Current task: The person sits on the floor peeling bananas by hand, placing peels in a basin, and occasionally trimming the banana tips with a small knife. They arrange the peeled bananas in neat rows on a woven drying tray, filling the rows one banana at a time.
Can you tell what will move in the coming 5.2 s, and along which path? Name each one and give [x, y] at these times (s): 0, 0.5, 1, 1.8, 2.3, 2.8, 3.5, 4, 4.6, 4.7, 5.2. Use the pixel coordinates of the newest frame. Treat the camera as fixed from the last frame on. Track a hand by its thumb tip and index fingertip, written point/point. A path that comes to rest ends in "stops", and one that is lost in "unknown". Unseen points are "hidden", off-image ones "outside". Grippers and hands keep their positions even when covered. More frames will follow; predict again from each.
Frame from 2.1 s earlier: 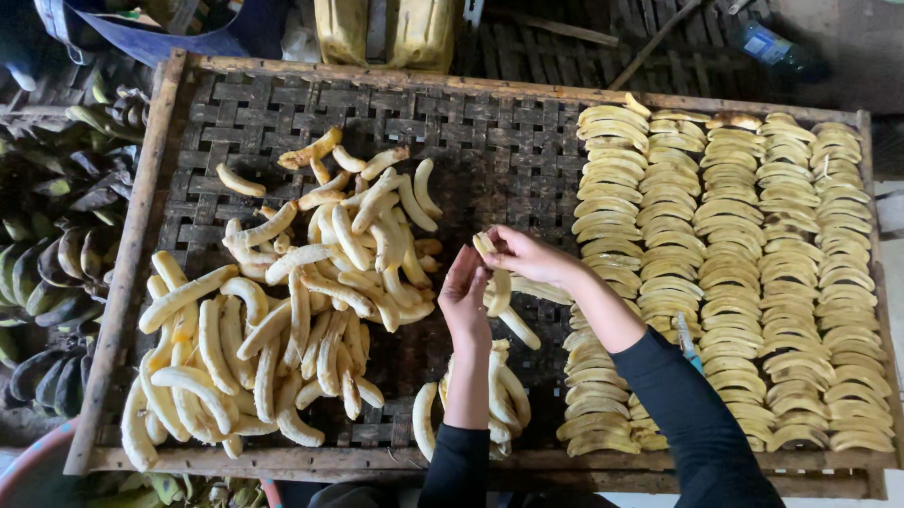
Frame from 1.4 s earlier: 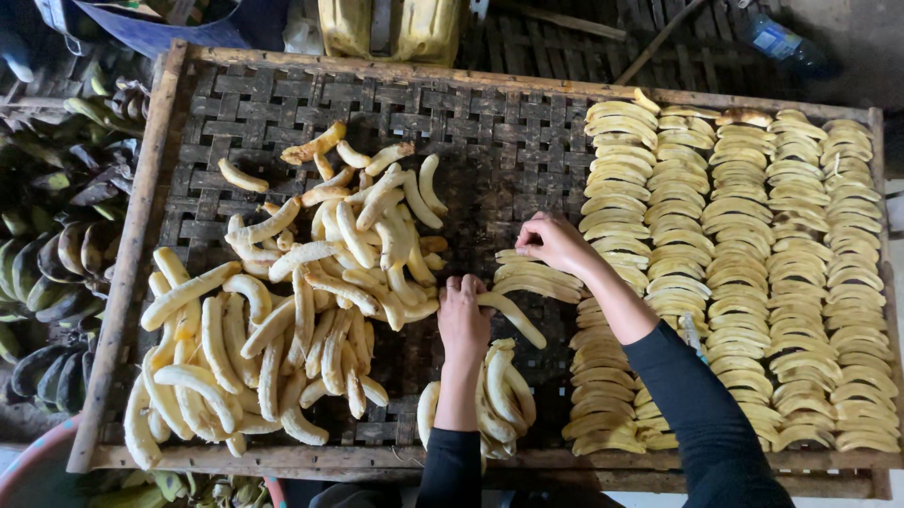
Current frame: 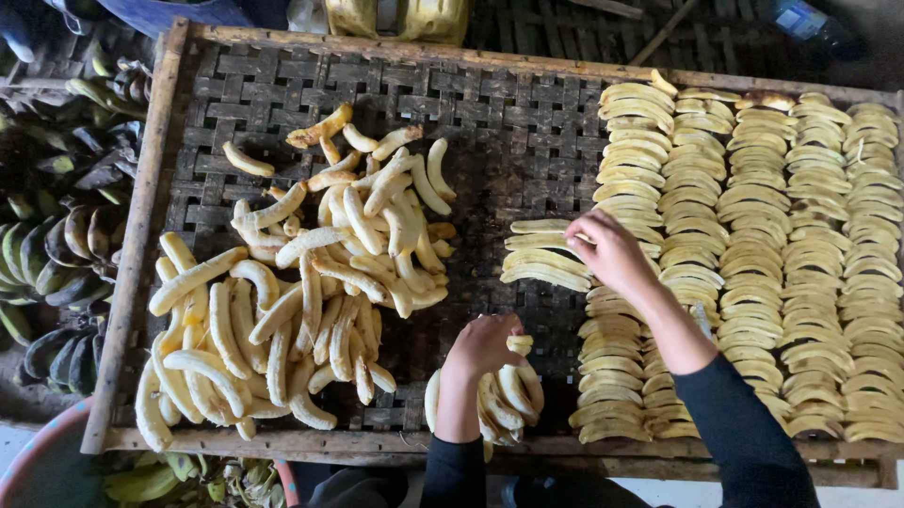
peeled banana slice: hidden [499, 360] [522, 255] [537, 220] [538, 228] [547, 221] stops
peeled banana slice: [518, 344] [478, 318] [493, 315] [490, 326] [490, 316] [507, 279] [538, 202] stops
peeled banana slice: hidden hidden hidden hidden hidden hidden hidden [521, 365] [535, 293] [534, 295] [520, 305]
peeled banana slice: hidden hidden hidden hidden hidden hidden hidden [491, 332] [450, 299] [449, 299] [474, 316]
left hand: [521, 364]/[513, 331] [484, 305]/[468, 287] [495, 333]/[488, 303] [493, 347]/[488, 321] [496, 331]/[489, 310] [514, 292]/[487, 273] [497, 366]/[496, 344] [495, 345]/[486, 324] [456, 301]/[451, 291] [452, 303]/[449, 292] [478, 322]/[473, 307]
right hand: [567, 243]/[569, 240] [483, 366]/[494, 308] [532, 263]/[524, 253] [537, 231]/[543, 217] [544, 230]/[540, 222] [527, 263]/[510, 263] [532, 193]/[529, 189] [508, 358]/[516, 335] [539, 308]/[540, 295] [542, 313]/[543, 296] [538, 322]/[545, 312]

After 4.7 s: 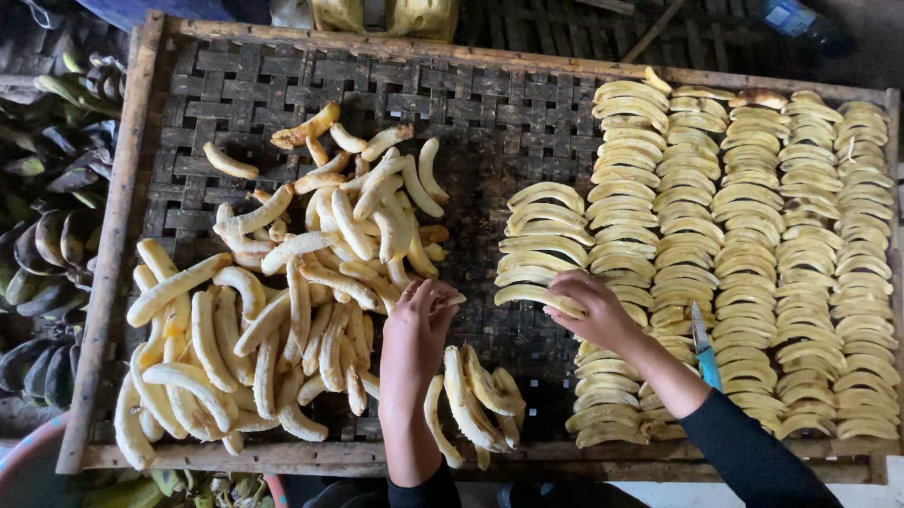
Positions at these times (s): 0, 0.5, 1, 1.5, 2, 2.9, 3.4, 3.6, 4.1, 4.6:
peeled banana slice: [537, 294] [522, 305] [534, 303] [534, 303] [534, 303] [534, 303] [534, 303] hidden hidden hidden
peeled banana slice: [449, 301] [475, 314] [525, 332] [532, 327] [535, 324] stops
peeled banana slice: hidden hidden hidden hidden [489, 351] [534, 185] [549, 177] [549, 177] hidden hidden
peeled banana slice: hidden hidden hidden hidden hidden [439, 332] [450, 328] [465, 313] [519, 187] [537, 160]
peeled banana slice: hidden hidden hidden hidden hidden hidden hidden [434, 301] [480, 280] [506, 224]
left hand: [454, 305]/[451, 293] [484, 326]/[478, 310] [502, 345]/[492, 329] [487, 341]/[468, 318] [460, 371]/[433, 341] [448, 338]/[427, 310] [444, 314]/[419, 308] [458, 312]/[420, 290] [461, 255]/[463, 245] [503, 206]/[503, 203]
right hand: [547, 313]/[548, 295] [543, 322]/[550, 312] [550, 351]/[546, 326] [521, 371]/[531, 356] [492, 366]/[480, 332] [521, 205]/[519, 194] [472, 354]/[472, 345] [468, 323]/[464, 323] [535, 180]/[525, 176] [533, 173]/[527, 156]

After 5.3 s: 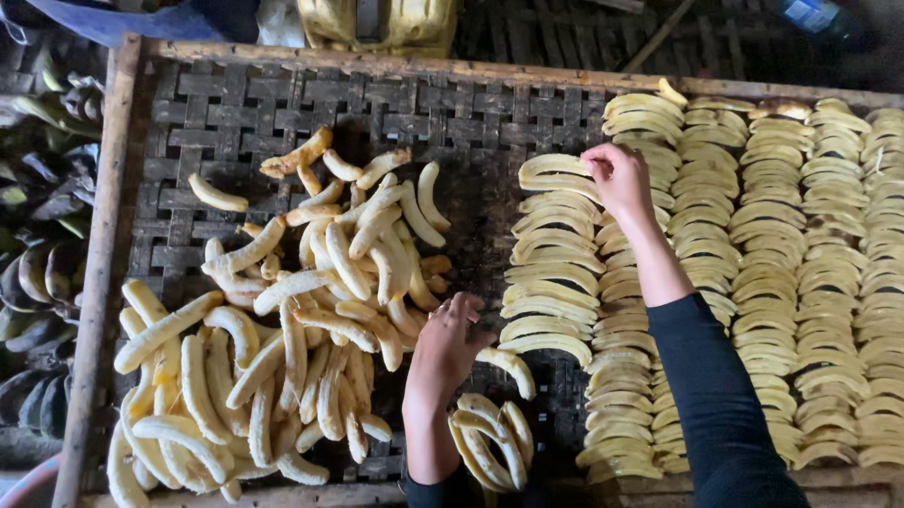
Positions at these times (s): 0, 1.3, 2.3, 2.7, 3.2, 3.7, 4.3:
peeled banana slice: [510, 365] [561, 144] [576, 181] [576, 181] hidden hidden hidden
peeled banana slice: hidden hidden [472, 455] [477, 439] [542, 206] [561, 120] [558, 122]
left hand: [492, 339]/[476, 306] [483, 356]/[463, 334] [459, 378]/[444, 360] [506, 340]/[495, 324] [508, 264]/[486, 253] [465, 431]/[469, 390] [467, 298]/[479, 284]
right hand: [591, 159]/[587, 152] [578, 133]/[578, 119] [464, 492]/[471, 422] [484, 461]/[483, 424] [545, 211]/[551, 196] [589, 127]/[594, 115] [525, 269]/[476, 278]

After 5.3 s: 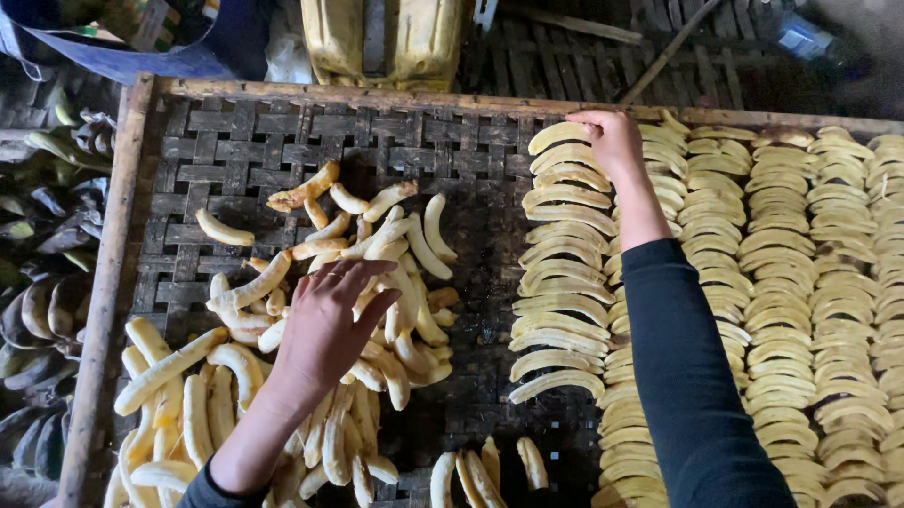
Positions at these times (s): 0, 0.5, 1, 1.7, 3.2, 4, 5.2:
peeled banana slice: hidden hidden hidden [428, 308] [487, 388] [450, 349] [532, 117]
left hand: [392, 297]/[385, 267] [479, 472]/[461, 448] [479, 505]/[484, 494] [420, 303]/[413, 302] outside/[454, 485] [429, 393]/[415, 352] [425, 398]/[422, 360]
right hand: [585, 122]/[565, 112] [482, 359]/[477, 352] [474, 402]/[469, 391] [452, 342]/[437, 320] [478, 395]/[460, 381] [467, 339]/[454, 334] [546, 118]/[546, 89]

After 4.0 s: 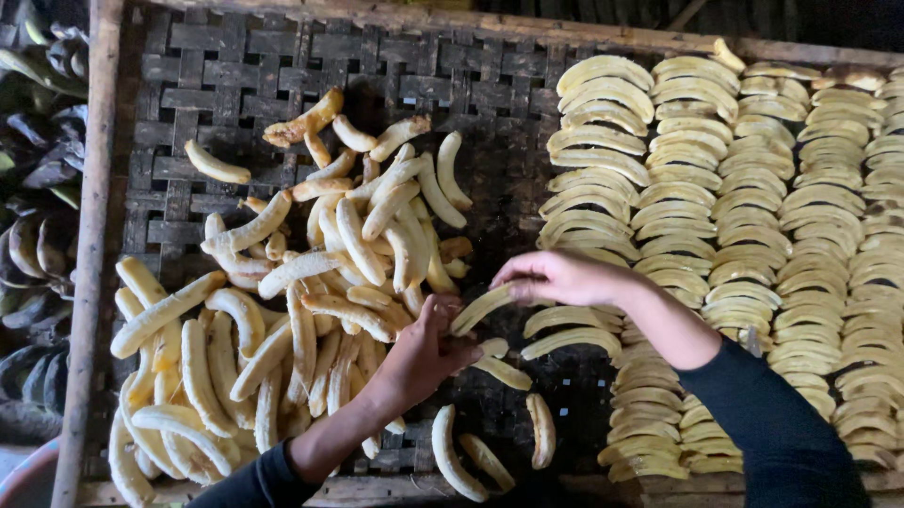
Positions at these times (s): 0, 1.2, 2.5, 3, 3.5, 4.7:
peeled banana slice: [572, 337] [572, 337] [557, 349] [553, 353] [547, 345] hidden
peeled banana slice: [486, 305] [588, 48] [614, 61] stops
peeled banana slice: [489, 349] [483, 347] [482, 366] [488, 370] [483, 379] [561, 376]
left hand: [475, 351]/[458, 309] [467, 355]/[464, 316] [458, 386]/[463, 366] [472, 394]/[475, 371] [457, 399]/[467, 379] [618, 442]/[632, 445]
right hand: [512, 297]/[496, 290] [612, 50]/[616, 14] [565, 360]/[581, 293] [561, 368]/[571, 297] [563, 370]/[565, 326] outside/[633, 466]

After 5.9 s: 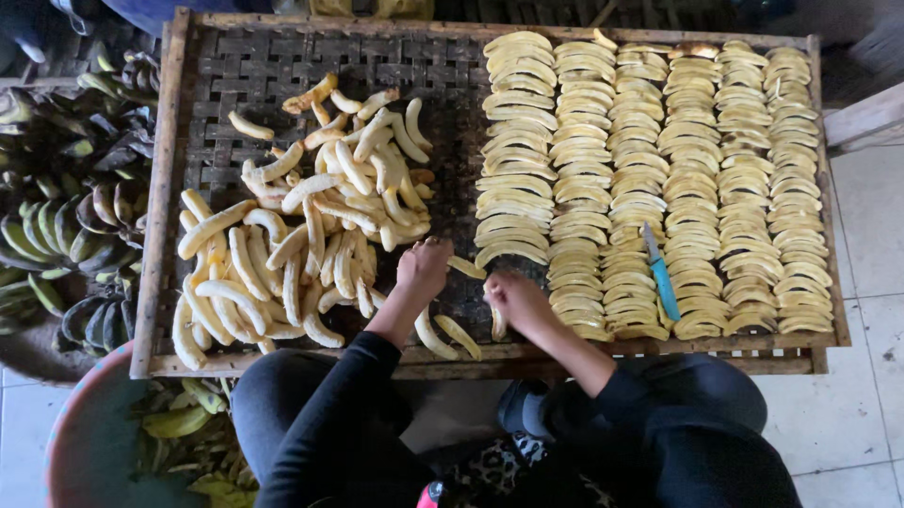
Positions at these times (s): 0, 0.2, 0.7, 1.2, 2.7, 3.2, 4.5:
short browned banana slice: [497, 319] [492, 310] [492, 310] [492, 310] [490, 282] [488, 311] hidden
long peeled banana piece: [429, 336] [429, 336] [431, 330] [449, 336] [449, 336] [449, 336] hidden
left hand: [441, 264]/[445, 256] [418, 272]/[423, 264] [445, 265]/[452, 254] [431, 279]/[439, 260] [477, 297]/[481, 282] [437, 310]/[434, 284] [449, 318]/[443, 288]
right hand: [486, 298]/[492, 294] [419, 351]/[434, 324] [429, 356]/[429, 333] [505, 281]/[505, 269] [492, 295]/[489, 290] [478, 315]/[480, 309] [436, 316]/[449, 313]

